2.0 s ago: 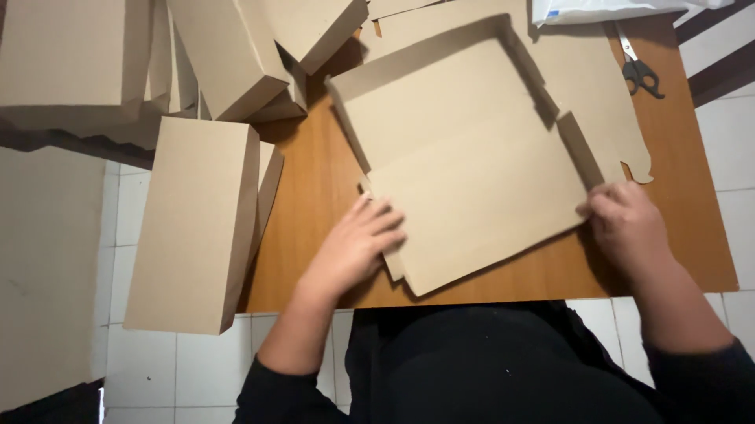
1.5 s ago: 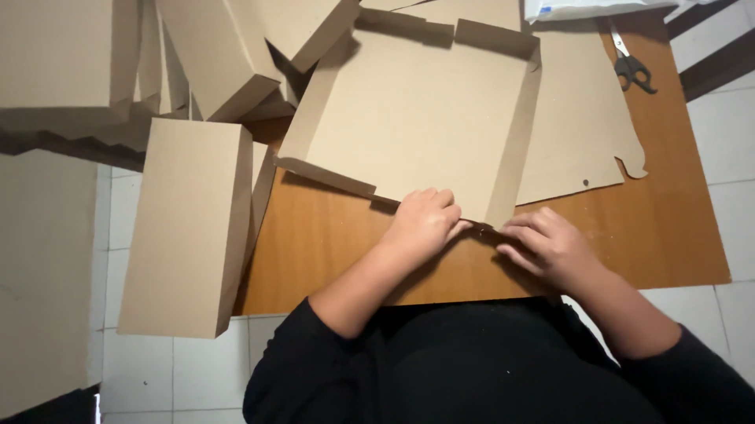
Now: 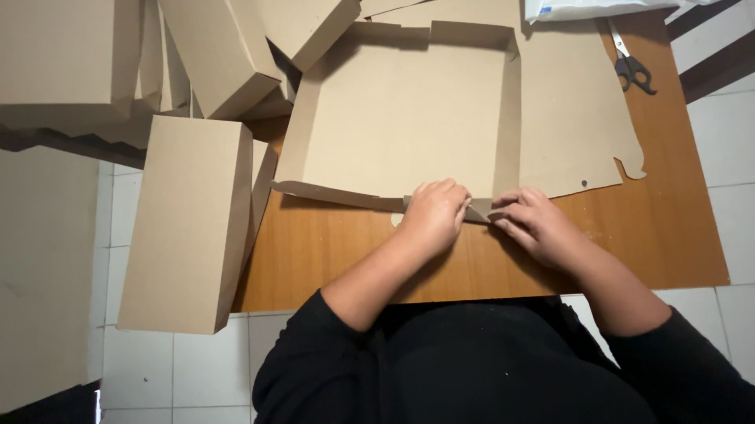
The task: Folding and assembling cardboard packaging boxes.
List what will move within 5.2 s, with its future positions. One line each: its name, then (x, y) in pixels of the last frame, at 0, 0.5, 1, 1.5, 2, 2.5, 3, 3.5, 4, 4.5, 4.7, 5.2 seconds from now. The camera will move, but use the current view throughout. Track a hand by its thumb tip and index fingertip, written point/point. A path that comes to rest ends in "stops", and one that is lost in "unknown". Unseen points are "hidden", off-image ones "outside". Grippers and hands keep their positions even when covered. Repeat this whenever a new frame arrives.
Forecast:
brown cardboard box with hinged lid: (403, 118) (405, 119) (400, 123) (400, 122) (432, 139) (429, 140) (429, 129) stops
left hand: (468, 202)/(464, 203) (480, 210)/(477, 209) (481, 211)/(478, 209) (486, 214)/(483, 211) (361, 206)/(372, 185) (438, 249)/(440, 242) (479, 238)/(481, 233) (476, 226)/(470, 226) (480, 233)/(475, 232) (477, 228)/(470, 228) stops
right hand: (500, 226)/(495, 218) (491, 216)/(502, 211) (491, 214)/(498, 208) (492, 216)/(503, 211) (557, 206)/(550, 201) (514, 230)/(491, 200) (515, 241)/(520, 238) (509, 233)/(515, 229) (505, 230)/(513, 225) (507, 228)/(513, 224) (500, 225)/(504, 217) (502, 235)/(510, 232)

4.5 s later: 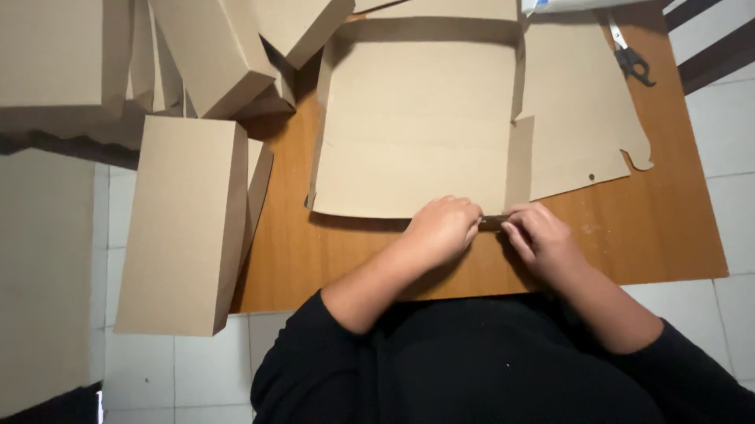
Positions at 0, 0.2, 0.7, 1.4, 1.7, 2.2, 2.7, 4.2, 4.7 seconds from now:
brown cardboard box with hinged lid: (421, 121) (422, 120) (424, 124) (438, 120) (439, 129) (437, 177) (432, 177) (443, 169) (489, 207)
left hand: (477, 225)/(470, 225) (479, 223)/(471, 224) (478, 223)/(469, 223) (410, 225)/(359, 178) (344, 201)/(334, 166) (333, 119)/(293, 92) (336, 195)/(329, 197) (322, 176)/(320, 166) (335, 213)/(346, 184)
right hand: (507, 225)/(513, 221) (501, 221)/(504, 214) (502, 231)/(510, 228) (435, 286)/(421, 256) (534, 167)/(531, 152) (522, 154)/(524, 128) (514, 138)/(522, 144) (539, 126)/(537, 131) (568, 152)/(560, 139)

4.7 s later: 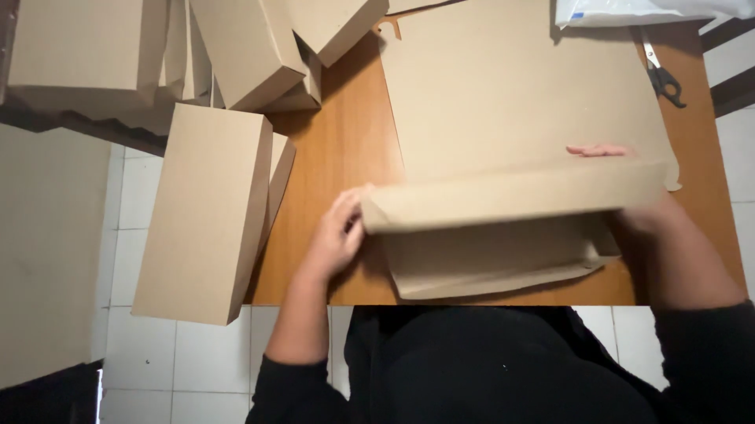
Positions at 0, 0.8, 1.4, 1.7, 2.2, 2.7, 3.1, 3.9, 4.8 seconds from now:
brown cardboard box with hinged lid: (507, 221) (502, 189) (499, 201) (498, 205) (492, 209) (487, 208) (483, 203) (484, 194) (204, 163)
left hand: (352, 218)/(365, 190) (408, 250)/(382, 191) (385, 241)/(377, 205) (386, 250)/(384, 218) (382, 256)/(382, 222) (385, 250)/(396, 228) (396, 253)/(395, 220) (388, 231)/(375, 199) (185, 283)/(150, 281)
right hand: (591, 171)/(583, 158) (585, 185)/(591, 142) (600, 257)/(595, 184) (602, 259)/(593, 197) (603, 261)/(594, 206) (592, 264)/(595, 216) (582, 252)/(593, 219) (567, 229)/(597, 186) (510, 209)/(510, 185)

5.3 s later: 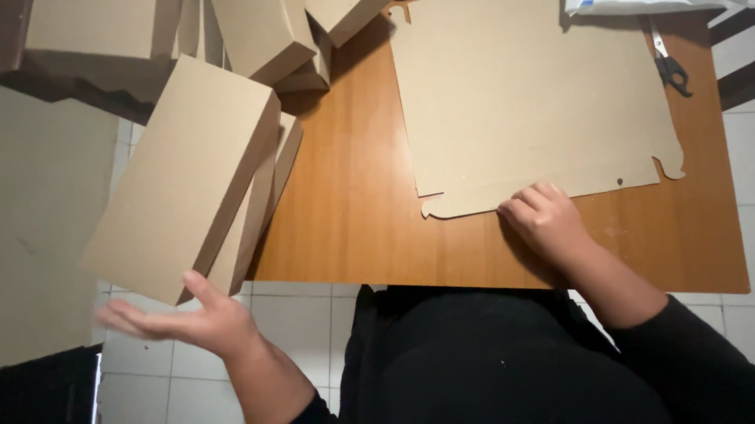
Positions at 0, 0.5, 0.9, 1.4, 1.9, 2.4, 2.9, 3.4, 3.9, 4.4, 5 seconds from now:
flat die-cut cardboard sheet: (531, 94) (531, 94) (537, 92) (527, 95) (529, 83) (641, 69) (620, 90) (614, 103) (609, 103) (608, 107) (662, 56)
left hand: (181, 272)/(117, 302) (385, 184)/(360, 149) (401, 145)/(394, 135) (420, 167)/(424, 152) (407, 168)/(433, 146) (423, 187)/(411, 161) (430, 192)/(422, 169) (428, 189)/(427, 177) (423, 188)/(423, 178) (422, 189)/(422, 181) (416, 187)/(417, 180)
right hand: (503, 211)/(506, 208) (688, 201)/(715, 182) (649, 151)/(687, 136) (606, 192)/(640, 149) (636, 181)/(627, 160) (710, 149)/(708, 133) (686, 174)/(683, 159) (683, 178)/(680, 164) (676, 176)/(674, 164) (676, 178)/(673, 163) outside

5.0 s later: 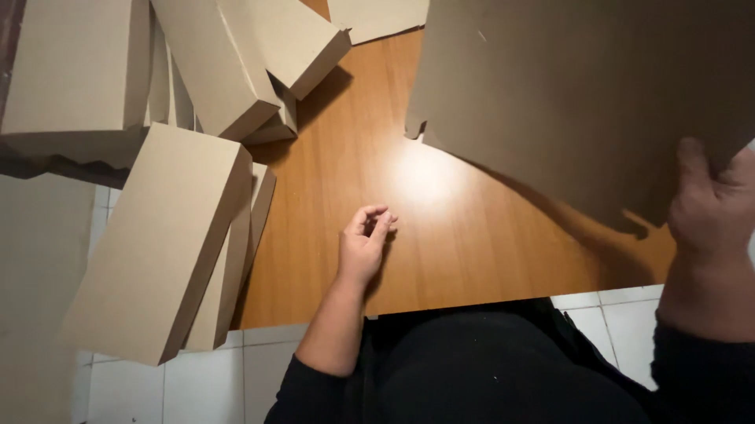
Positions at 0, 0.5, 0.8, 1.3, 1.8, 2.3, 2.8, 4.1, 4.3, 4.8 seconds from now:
flat die-cut cardboard sheet: (584, 77) (431, 199) (440, 180) (442, 172) (442, 158) (434, 173) (412, 211) (490, 132) (459, 122) (445, 124)
flat die-cut cardboard sheet: (380, 16) (380, 16) (380, 16) (380, 16) outside (493, 17) (505, 100) (472, 119) (438, 113) (435, 118)
left hand: (387, 217)/(388, 210) (252, 241)/(307, 179) (342, 215)/(345, 197) (348, 197)/(345, 182) (354, 186)/(352, 172) (348, 187)/(331, 165) (349, 195)/(338, 168) (305, 201)/(347, 183) (373, 187)/(361, 169) (333, 188)/(324, 161)
right hand: (689, 143)/(680, 139) (534, 248)/(518, 230) (498, 270)/(483, 242) (480, 49)/(474, 40) outside (601, 109)/(636, 87) (641, 143)/(643, 115) (586, 150)/(601, 113) (550, 177)/(571, 143) (564, 158)/(563, 132)

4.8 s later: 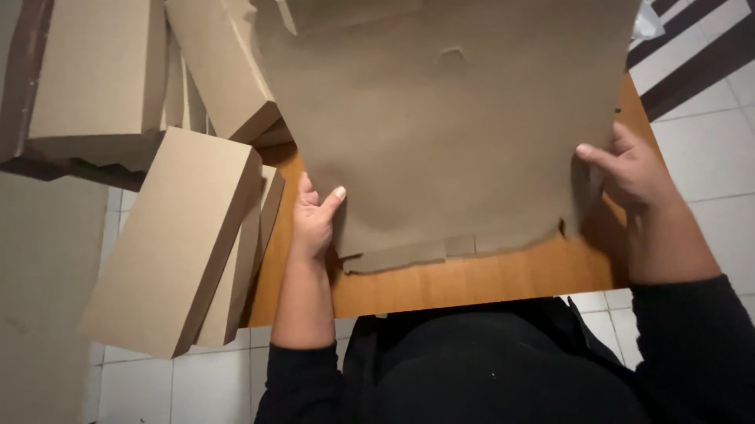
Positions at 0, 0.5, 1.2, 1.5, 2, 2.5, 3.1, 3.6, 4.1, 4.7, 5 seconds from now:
flat die-cut cardboard sheet: (454, 112) (456, 95) (443, 101) (448, 111) (431, 114) (395, 110) (396, 96) (371, 98) (371, 106) (367, 107) (375, 108)
black-handled scissors: (606, 79) (606, 79) (606, 79) (606, 79) (606, 79) (606, 88) (547, 183) (502, 257) (473, 257) stops
left hand: (341, 190)/(332, 163) (331, 168)/(320, 146) (329, 173)/(329, 162) (328, 179)/(333, 177) (433, 244)/(440, 238) (423, 229)/(445, 254) (436, 212)/(444, 194) (422, 201)/(444, 206) (425, 208)/(447, 217) (428, 206)/(448, 206) (428, 206)/(444, 205)
right hand: (579, 156)/(576, 129) (578, 141)/(579, 111) (555, 162)/(551, 153) (555, 158)/(549, 145) (544, 175)/(533, 156) (609, 108)/(634, 102) (573, 142)/(592, 141) (514, 276)/(524, 261) (480, 286)/(477, 293) (478, 279)/(476, 288) (479, 280)/(477, 289)

